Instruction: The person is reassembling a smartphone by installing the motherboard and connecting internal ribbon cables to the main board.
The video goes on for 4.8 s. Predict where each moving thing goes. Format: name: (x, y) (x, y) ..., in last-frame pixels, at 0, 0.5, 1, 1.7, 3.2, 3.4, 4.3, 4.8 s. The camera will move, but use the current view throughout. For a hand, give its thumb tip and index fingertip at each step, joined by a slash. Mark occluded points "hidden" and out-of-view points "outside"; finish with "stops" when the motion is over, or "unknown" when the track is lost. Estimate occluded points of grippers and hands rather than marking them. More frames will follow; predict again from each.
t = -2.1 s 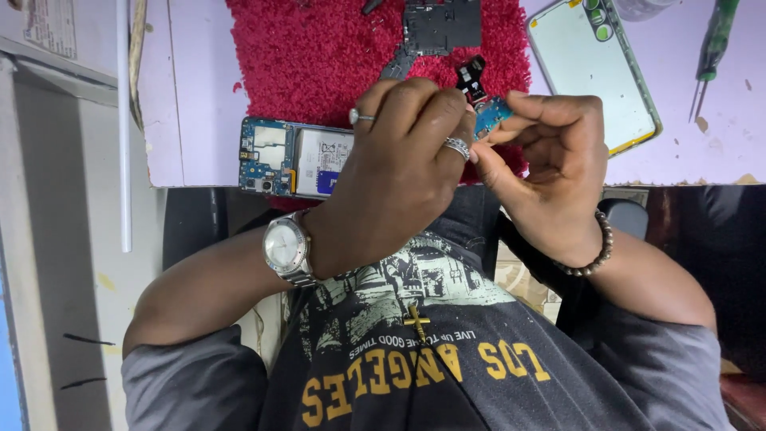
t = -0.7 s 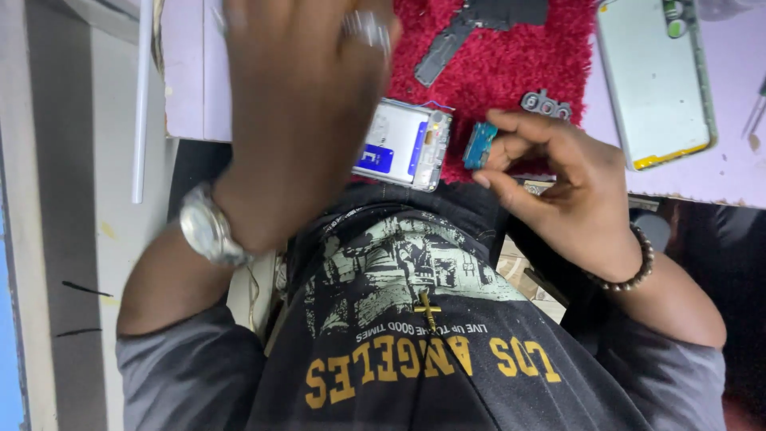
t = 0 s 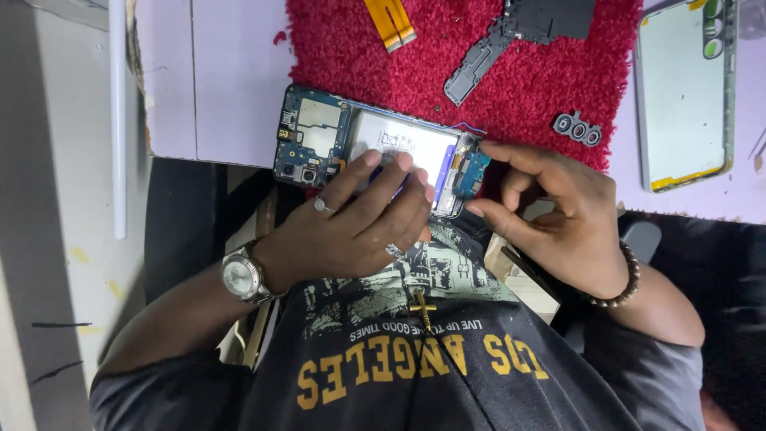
left hand: (436, 228)/(429, 185) (432, 203)/(445, 197) (436, 205)/(446, 197) (435, 212)/(457, 186) (439, 220)/(453, 178) (453, 232)/(456, 182) (450, 221)/(444, 125) (446, 222)/(445, 129)
right hand: (471, 208)/(487, 151) (467, 212)/(482, 143) (489, 196)/(482, 174) (491, 194)/(474, 169) (481, 148)/(479, 121) (471, 145)/(464, 115) (502, 139)/(459, 134) (479, 172)/(481, 151)

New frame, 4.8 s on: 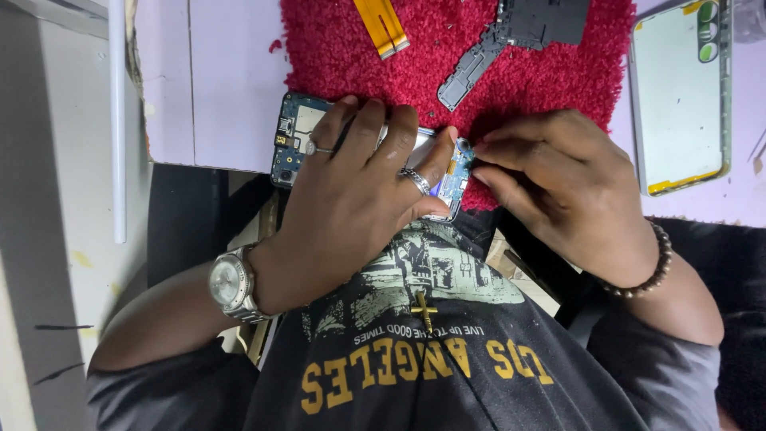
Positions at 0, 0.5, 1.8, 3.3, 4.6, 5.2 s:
opened smartphone with exposed battery: (372, 154) (369, 154) (364, 151) (359, 148) stops
left hand: (445, 224)/(444, 131) (446, 225)/(443, 131) (440, 218)/(446, 137) (400, 163)/(431, 143) (402, 174)/(440, 146) (408, 172)/(439, 144)
right hand: (477, 174)/(480, 153) (468, 164)/(471, 153) (485, 176)/(466, 166) (468, 175)/(460, 165) (464, 170)/(455, 161) (475, 174)/(465, 163)

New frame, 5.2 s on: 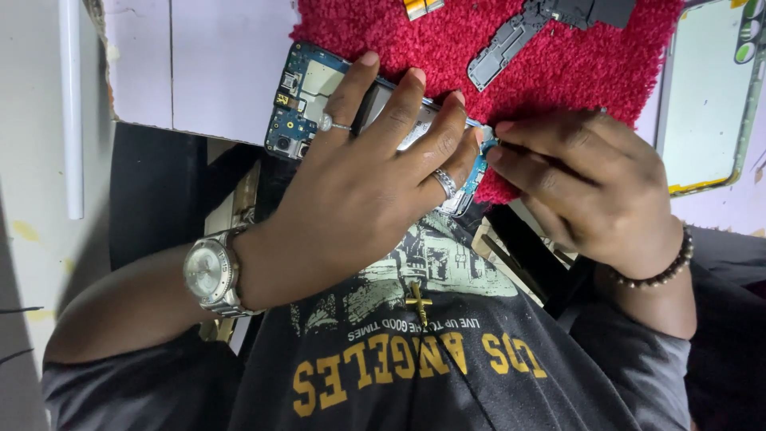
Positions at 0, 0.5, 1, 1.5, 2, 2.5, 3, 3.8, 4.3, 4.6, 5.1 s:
small blue circuit board: (480, 164) (473, 187) (474, 184) (473, 184) (471, 178) (473, 177) (475, 175) (474, 174) (480, 180) (473, 187) (481, 185)
left hand: (430, 161)/(470, 133) (443, 203)/(464, 192) (441, 206)/(449, 192) (447, 215)/(451, 192) (448, 217)/(451, 191) (443, 211)/(453, 187) (440, 202)/(452, 187) (446, 214)/(450, 192) (443, 216)/(448, 191) (447, 209)/(450, 190) (447, 205)/(450, 194)
right hand: (509, 171)/(496, 157) (480, 200)/(494, 186) (486, 182)/(489, 173) (472, 169)/(486, 168) (483, 153)/(487, 170) (473, 160)/(484, 164) (484, 156)/(487, 156) (481, 150)/(495, 156) (521, 139)/(513, 140) (521, 193)/(489, 175) (534, 176)/(494, 167)

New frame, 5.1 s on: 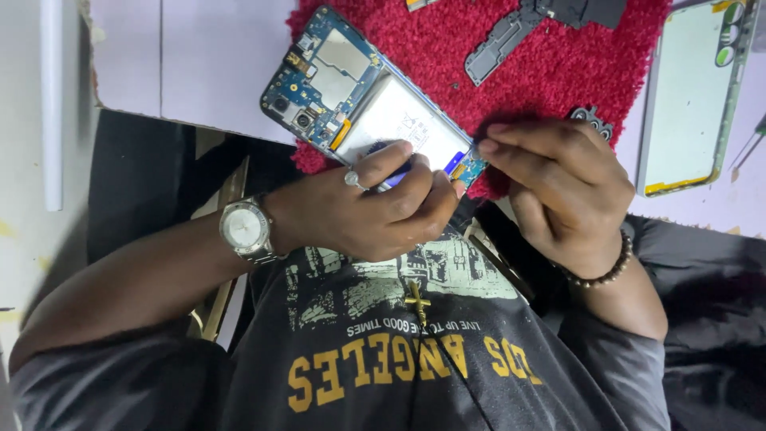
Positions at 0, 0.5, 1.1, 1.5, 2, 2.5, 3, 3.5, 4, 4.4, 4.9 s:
small blue circuit board: (472, 171) (471, 169) (473, 167) (471, 166) (473, 166) (469, 175) (468, 175) (464, 177) (461, 180) (471, 171) (482, 154)
left hand: (439, 192)/(441, 181) (435, 204)/(443, 184) (437, 215)/(442, 186) (436, 199)/(437, 182) (437, 213)/(445, 182) (437, 197)/(445, 185) (437, 199)/(444, 186) (433, 197)/(443, 187) (432, 199)/(441, 186) (444, 206)/(439, 182) (461, 192)/(496, 188)
right hand: (523, 161)/(483, 154) (488, 141)/(482, 132) (469, 125)/(467, 124) (474, 141)/(479, 137) (477, 135)/(478, 133) (499, 175)/(481, 157) (500, 176)/(476, 155) (500, 177)/(471, 160) (491, 170)/(468, 163) (550, 154)/(532, 155) outside

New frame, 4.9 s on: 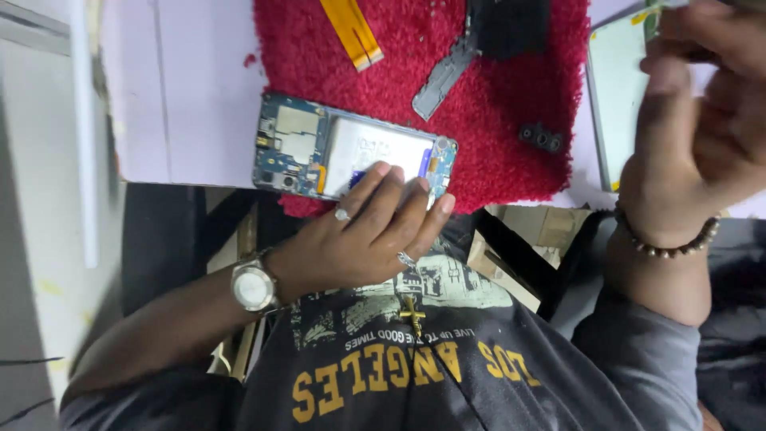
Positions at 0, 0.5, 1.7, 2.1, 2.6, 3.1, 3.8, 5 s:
opened smartphone with exposed battery: (354, 153) (398, 151) (330, 163) (308, 159) (290, 191) (290, 191) (290, 191) (303, 158)
small blue circuit board: (439, 171) (455, 168) (455, 168) (455, 168) (455, 168) (455, 168) (455, 168) hidden
black and orange ribbon cable: (349, 26) hidden (328, 127) (385, 154) (307, 134) (325, 186) (301, 288) (371, 136)
left hand: (428, 205)/(449, 198) (448, 274)/(486, 252) (329, 240)/(306, 144) (335, 236)/(306, 143) (263, 195)/(236, 154) (287, 221)/(268, 191) (322, 251)/(227, 193) (334, 226)/(309, 151)
right hand: (660, 55)/(662, 44) outside (337, 159)/(343, 124) (352, 186)/(366, 121) (393, 205)/(423, 147) (301, 226)/(364, 116) (245, 282)/(326, 293) (350, 164)/(334, 131)

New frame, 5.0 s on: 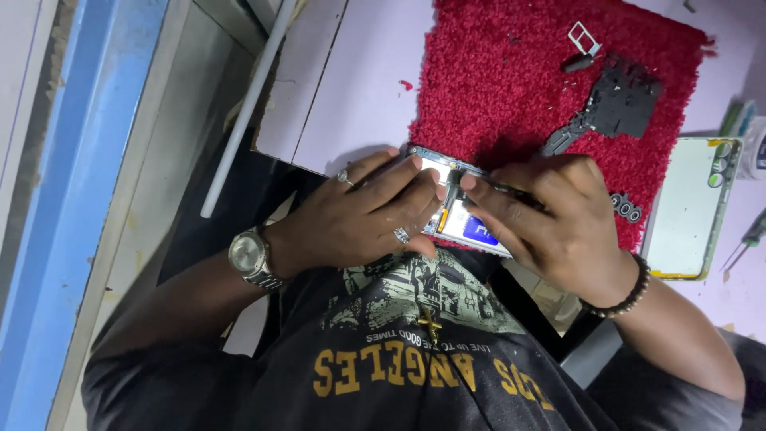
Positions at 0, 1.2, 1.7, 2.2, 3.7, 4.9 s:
opened smartphone with exposed battery: (456, 201) (451, 204) (450, 206) (448, 205) (444, 206) (440, 205)
black and orange ribbon cable: (505, 192) (504, 191) (506, 193) (500, 194) (499, 192) (446, 186)
right hand: (469, 207)/(471, 179) (465, 204)/(461, 184) (462, 207)/(461, 186) (468, 209)/(458, 183) (459, 205)/(459, 184) (452, 204)/(447, 180)

